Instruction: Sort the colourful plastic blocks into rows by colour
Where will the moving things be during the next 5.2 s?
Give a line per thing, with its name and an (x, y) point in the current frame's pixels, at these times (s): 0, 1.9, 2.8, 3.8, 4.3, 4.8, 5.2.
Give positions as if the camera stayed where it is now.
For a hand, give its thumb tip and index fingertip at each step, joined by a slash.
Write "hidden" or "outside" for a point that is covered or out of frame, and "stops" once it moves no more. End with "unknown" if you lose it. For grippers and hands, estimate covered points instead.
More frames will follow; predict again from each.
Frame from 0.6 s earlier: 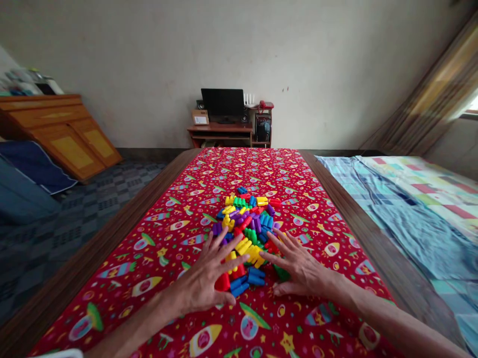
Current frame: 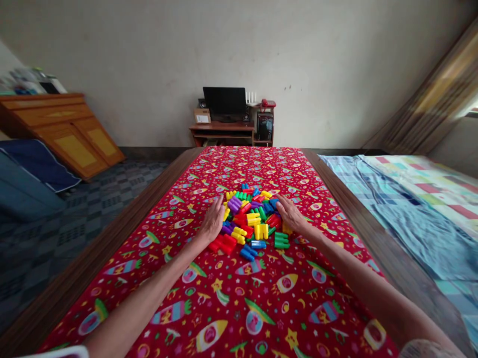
red plastic block: hidden hidden hidden (257, 199) (307, 189) stops
purple plastic block: hidden hidden (272, 200) hidden hidden hidden (281, 193)
left hand: (224, 207)/(228, 197) (214, 208)/(221, 208) (215, 209)/(222, 209) (246, 204)/(246, 200) (247, 205)/(245, 205) (248, 205)/(247, 205) (245, 203)/(247, 202)
right hand: (275, 204)/(271, 196) (254, 201)/(248, 204) (279, 201)/(276, 200) (258, 200)/(254, 200) (305, 187)/(303, 190) (269, 193)/(266, 193) (283, 195)/(284, 202)

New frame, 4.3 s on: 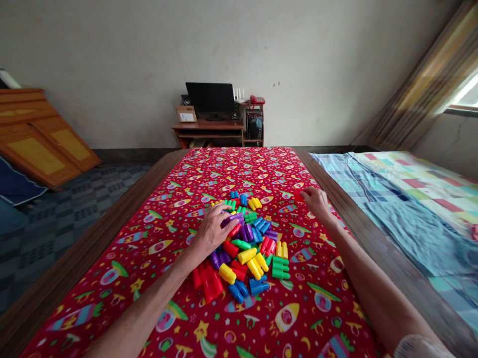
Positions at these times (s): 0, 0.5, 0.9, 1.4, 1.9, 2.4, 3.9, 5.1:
red plastic block: (303, 195) (291, 182) stops
purple plastic block: hidden hidden (276, 203) (313, 196) (303, 202) (321, 213) stops
left hand: (237, 220)/(235, 218) (239, 220)/(237, 218) (235, 217)/(237, 215) (231, 216)/(237, 214) (230, 216)/(236, 214) (229, 217)/(236, 215) (207, 211)/(213, 207) (207, 215)/(213, 209)
right hand: (301, 192)/(299, 195) (262, 205)/(259, 204) (278, 205)/(279, 213) (316, 198)/(315, 204) (306, 200)/(311, 211) (308, 194)/(314, 193) (229, 219)/(230, 214) (286, 201)/(287, 208)

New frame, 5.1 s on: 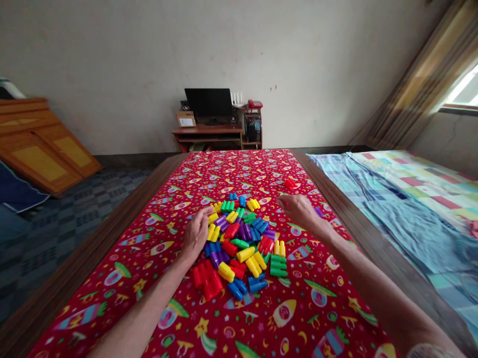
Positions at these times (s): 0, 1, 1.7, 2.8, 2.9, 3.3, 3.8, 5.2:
red plastic block: hidden (244, 195) (298, 184) stops
yellow plastic block: (253, 204) (253, 204) (253, 204) (287, 191) (292, 190) (310, 187) (289, 195) (291, 196)
yellow plastic block: (232, 216) (232, 216) (232, 216) (232, 216) (232, 216) (232, 216) (232, 216) (302, 189)
right hand: (283, 201)/(283, 208) (241, 198)/(239, 189) (296, 181)/(298, 177) (281, 196)/(281, 192) unknown

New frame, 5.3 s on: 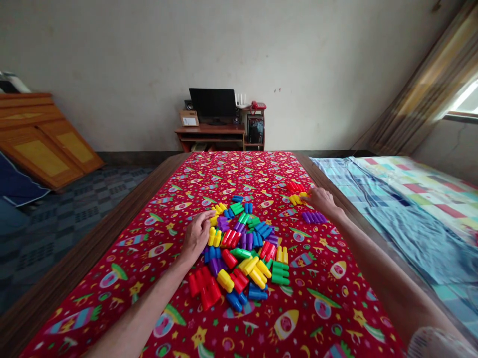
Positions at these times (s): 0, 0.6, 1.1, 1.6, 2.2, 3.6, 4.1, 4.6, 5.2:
yellow plastic block: (220, 208) (220, 208) (215, 212) (282, 190) (310, 198) hidden hidden (312, 200) (312, 200)
yellow plastic block: (214, 237) (214, 237) (214, 237) (214, 237) (214, 237) (289, 199) stops
right hand: (302, 198)/(310, 199) (250, 203)/(248, 206) (219, 214)/(213, 211) (284, 197)/(280, 186) (311, 203)/(309, 191) (290, 195)/(287, 194) (291, 195)/(286, 196) (261, 207)/(257, 209) (237, 212)/(231, 213)

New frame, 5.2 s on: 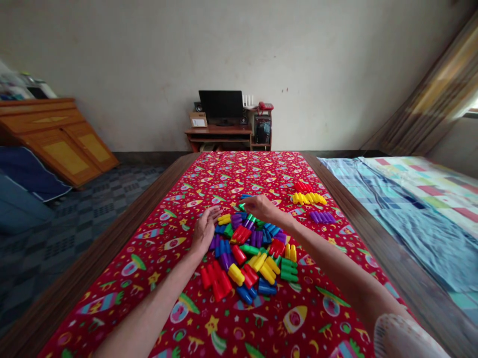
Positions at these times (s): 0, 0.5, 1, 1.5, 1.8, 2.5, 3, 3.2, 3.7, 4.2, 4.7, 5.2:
red three-prong plastic block: (241, 235) (239, 233) (288, 182) (290, 186) stops
red plastic block: (277, 249) (277, 249) (277, 249) (277, 249) (277, 249) (277, 249) (276, 251) (281, 243) (288, 183) (258, 215) (286, 188) (284, 188)
green plastic block: hidden hidden hidden hidden hidden hidden hidden (271, 242) (279, 180) (241, 215) (239, 224) (239, 224)
left hand: (215, 215)/(219, 209) (217, 217)/(221, 210) (218, 217)/(222, 211) (218, 217)/(222, 211) (218, 218)/(222, 211) (217, 217)/(221, 210) (216, 219)/(222, 211) (216, 219)/(222, 211) (217, 217)/(223, 212) (243, 218)/(243, 215) (238, 223)/(240, 220) (221, 215)/(226, 210)
right hand: (246, 209)/(240, 210) (239, 240)/(235, 224) (292, 186)/(284, 181) (290, 187)/(283, 184) (260, 193)/(256, 193) (244, 217)/(237, 213) (281, 251)/(271, 251) (283, 252)/(275, 244) (284, 186)/(292, 189) (259, 222)/(258, 219) (286, 185)/(289, 188) (284, 183)/(286, 188)

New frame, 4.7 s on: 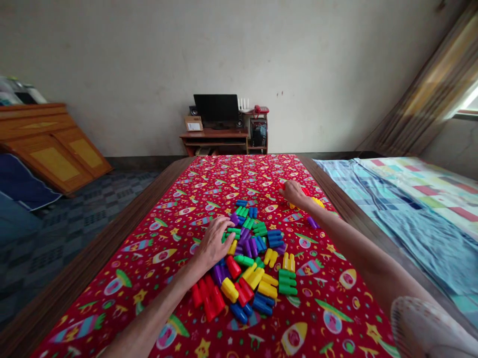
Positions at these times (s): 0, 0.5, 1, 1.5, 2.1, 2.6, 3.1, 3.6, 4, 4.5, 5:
pile of colourful plastic blocks: (244, 263) (244, 263) (244, 263) (244, 263) (244, 263) (244, 263) (244, 263) (240, 244) (240, 233) stops
red plastic block: (233, 267) (233, 267) (233, 262) (232, 255) (312, 190) stops
left hand: (233, 232)/(235, 228) (214, 224)/(220, 218) (209, 226)/(215, 220) (208, 226)/(215, 221) (208, 225)/(215, 221) (208, 226)/(215, 221) (217, 248)/(218, 221) (242, 291)/(247, 253) (220, 235)/(223, 212) unknown
right hand: (282, 190)/(286, 193) (280, 188)/(283, 193) (231, 286)/(231, 275) (237, 252)/(229, 247) (308, 185)/(308, 185) (316, 189)/(312, 188) (292, 283)/(276, 243) (261, 281)/(253, 241) (254, 258)/(249, 231) (237, 251)/(238, 254) (274, 203)/(272, 197)

